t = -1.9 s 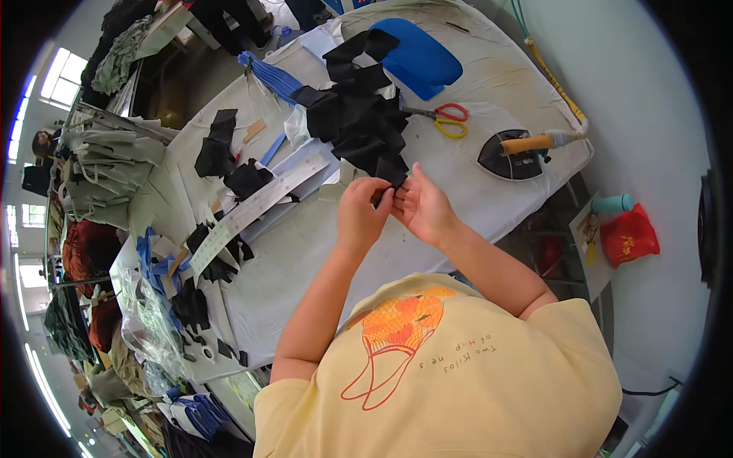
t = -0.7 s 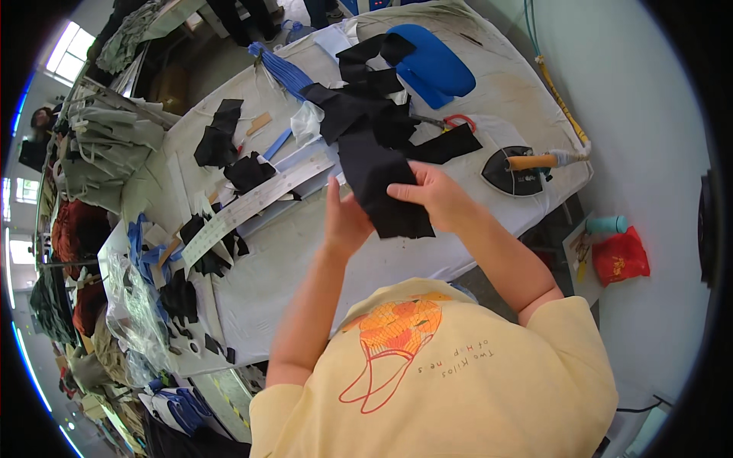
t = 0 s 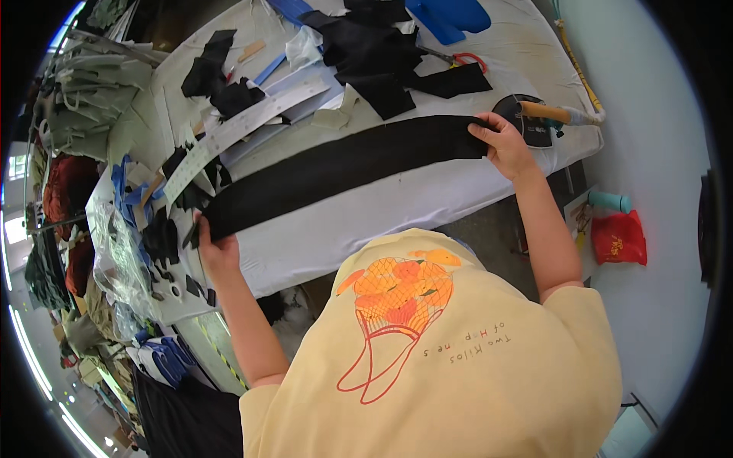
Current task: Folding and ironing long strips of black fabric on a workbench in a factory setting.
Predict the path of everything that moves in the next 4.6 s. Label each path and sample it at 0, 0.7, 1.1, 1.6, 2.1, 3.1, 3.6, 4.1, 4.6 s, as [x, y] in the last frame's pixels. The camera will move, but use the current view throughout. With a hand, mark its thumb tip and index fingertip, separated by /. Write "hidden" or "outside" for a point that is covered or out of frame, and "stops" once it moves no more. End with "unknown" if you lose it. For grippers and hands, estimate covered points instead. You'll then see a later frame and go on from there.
long black fabric strip: [338, 164] [338, 190] [347, 189] [347, 190] [348, 188] [359, 183] [340, 195] stops
left hand: [200, 219]/[198, 209] [243, 236]/[242, 237] [241, 240]/[234, 238] [266, 237]/[244, 223] [274, 242]/[254, 225] [346, 220]/[337, 191] [255, 255]/[234, 244] [228, 198]/[215, 188] [212, 74]/[205, 74]
right hand: [472, 128]/[470, 119] [448, 138]/[457, 141] [450, 133]/[462, 136] [450, 139]/[465, 145] [446, 143]/[458, 147] [448, 166]/[454, 136] [448, 180]/[448, 150] [397, 228]/[383, 219] [389, 237]/[377, 237]

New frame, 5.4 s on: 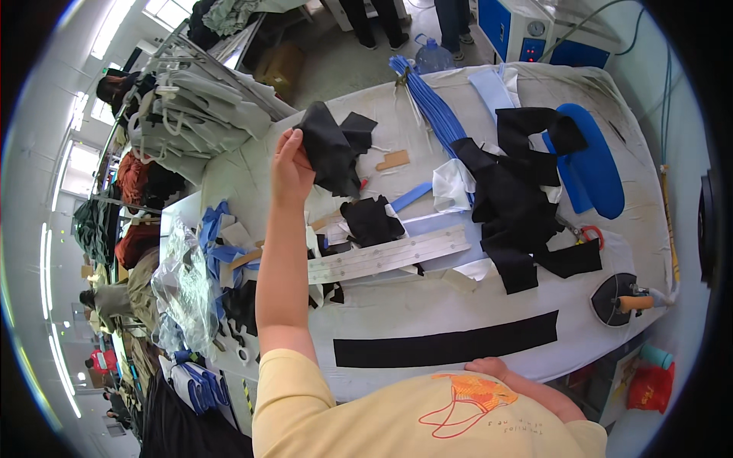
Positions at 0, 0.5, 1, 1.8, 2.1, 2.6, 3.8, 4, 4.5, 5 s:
black interfacing scrap: [328, 149] [385, 292] [454, 325] [346, 158] [341, 158] [343, 154] [417, 174] [422, 183] stops
sheer black interfacing strip: hidden hidden hidden hidden hidden hidden [329, 164] [324, 160] [322, 162] [328, 119]
crumpled black fabric piece: hidden hidden hidden hidden hidden hidden hidden hidden [343, 186] [370, 155]
left hand: [297, 133]/[297, 129] [367, 263]/[367, 248] [432, 339]/[429, 303] [335, 157]/[339, 140] [322, 173]/[322, 162] [330, 165]/[334, 162] [391, 166]/[400, 151] [352, 168]/[353, 156] [298, 142]/[293, 144] [274, 116]/[279, 113]
right hand: [468, 375]/[464, 373] [450, 345]/[453, 313] [462, 314]/[446, 300] [454, 375]/[450, 376] stops

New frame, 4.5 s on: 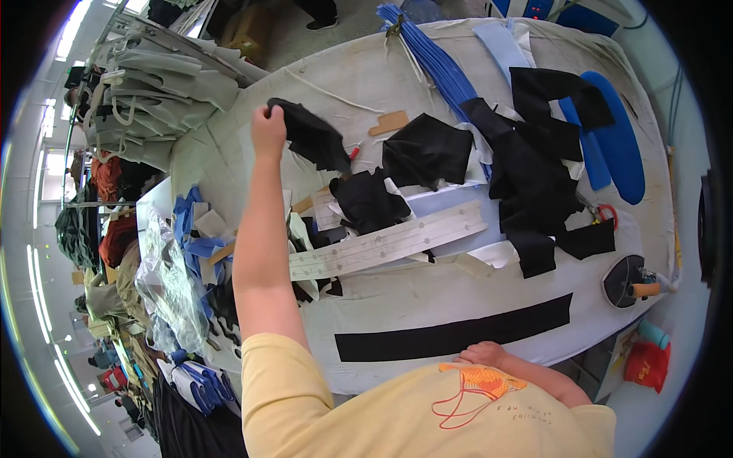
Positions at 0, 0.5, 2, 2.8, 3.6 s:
sheer black interfacing strip: [304, 129] [309, 77] [223, 144] hidden outside
crumpled black fabric piece: [330, 155] [362, 118] [344, 138] hidden [355, 161]
left hand: [272, 108]/[267, 111] [239, 80]/[245, 76] [115, 126]/[128, 111] outside outside
right hand: [463, 361]/[462, 361] [465, 360]/[463, 362] [461, 352]/[463, 353] outside outside

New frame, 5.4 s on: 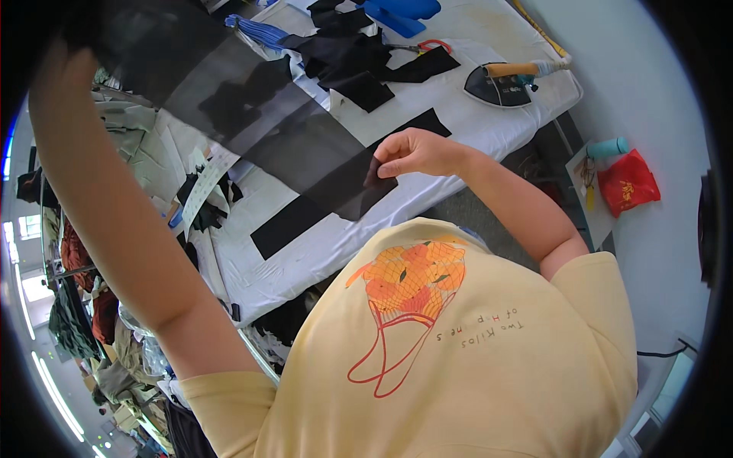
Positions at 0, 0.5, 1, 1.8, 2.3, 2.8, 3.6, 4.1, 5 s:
sheer black interfacing strip: [246, 109] [253, 168] [341, 187] [351, 184] [354, 181] [352, 182] [345, 191] [383, 161] [423, 136]
right hand: [380, 174]/[368, 171] [392, 156]/[387, 154] [429, 128]/[427, 133] [427, 128]/[438, 125] [438, 130]/[444, 123] [430, 125]/[437, 123] [432, 96]/[427, 78] unknown

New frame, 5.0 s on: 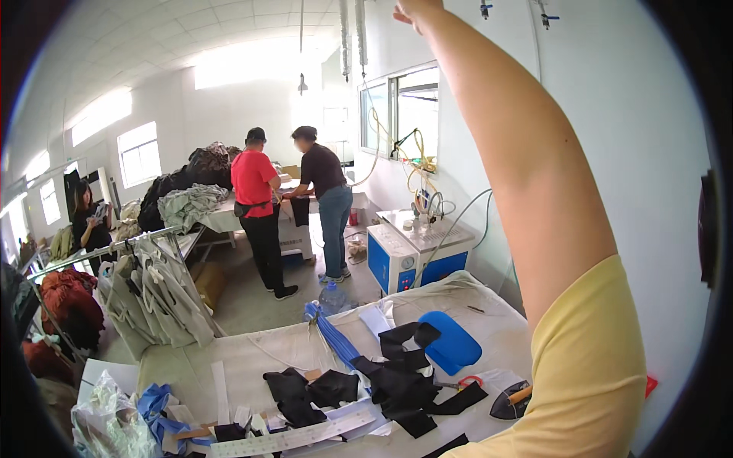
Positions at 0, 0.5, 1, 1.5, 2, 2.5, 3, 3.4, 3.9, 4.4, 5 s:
sheer black interfacing strip: [449, 448] [450, 456] outside outside outside outside outside outside outside stops
left hand: [304, 440]/[307, 434] [322, 441]/[325, 437] outside outside outside outside outside outside outside outside outside
right hand: outside outside [459, 233]/[445, 216] outside/[460, 455] outside/[451, 451] [462, 447]/[464, 437] [462, 444]/[468, 438] [458, 456]/[455, 447] outside outside outside

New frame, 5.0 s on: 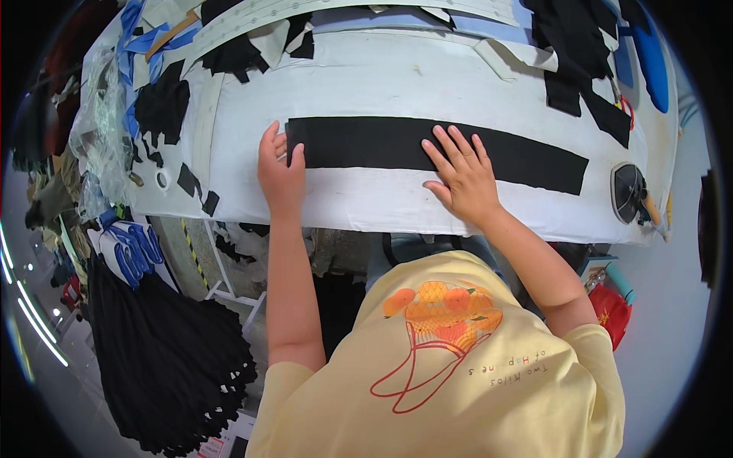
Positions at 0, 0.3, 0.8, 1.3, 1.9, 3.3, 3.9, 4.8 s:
sheer black interfacing strip: [424, 145] [423, 145] [423, 144] [443, 148] [455, 144] stops
steam iron with wooden handle: [632, 194] [632, 194] [632, 194] [632, 194] [627, 189] [585, 177] [481, 154] [429, 156]
long white patterned strip: [321, 5] [321, 5] [321, 5] [321, 5] [321, 5] [321, 5] [321, 5] [386, 98]
left hand: [298, 146]/[278, 123] [274, 154]/[266, 138] [316, 158]/[315, 135] [321, 150]/[307, 119] [316, 144]/[300, 114] [318, 146]/[304, 115] [325, 146]/[310, 114] [295, 136]/[299, 117]

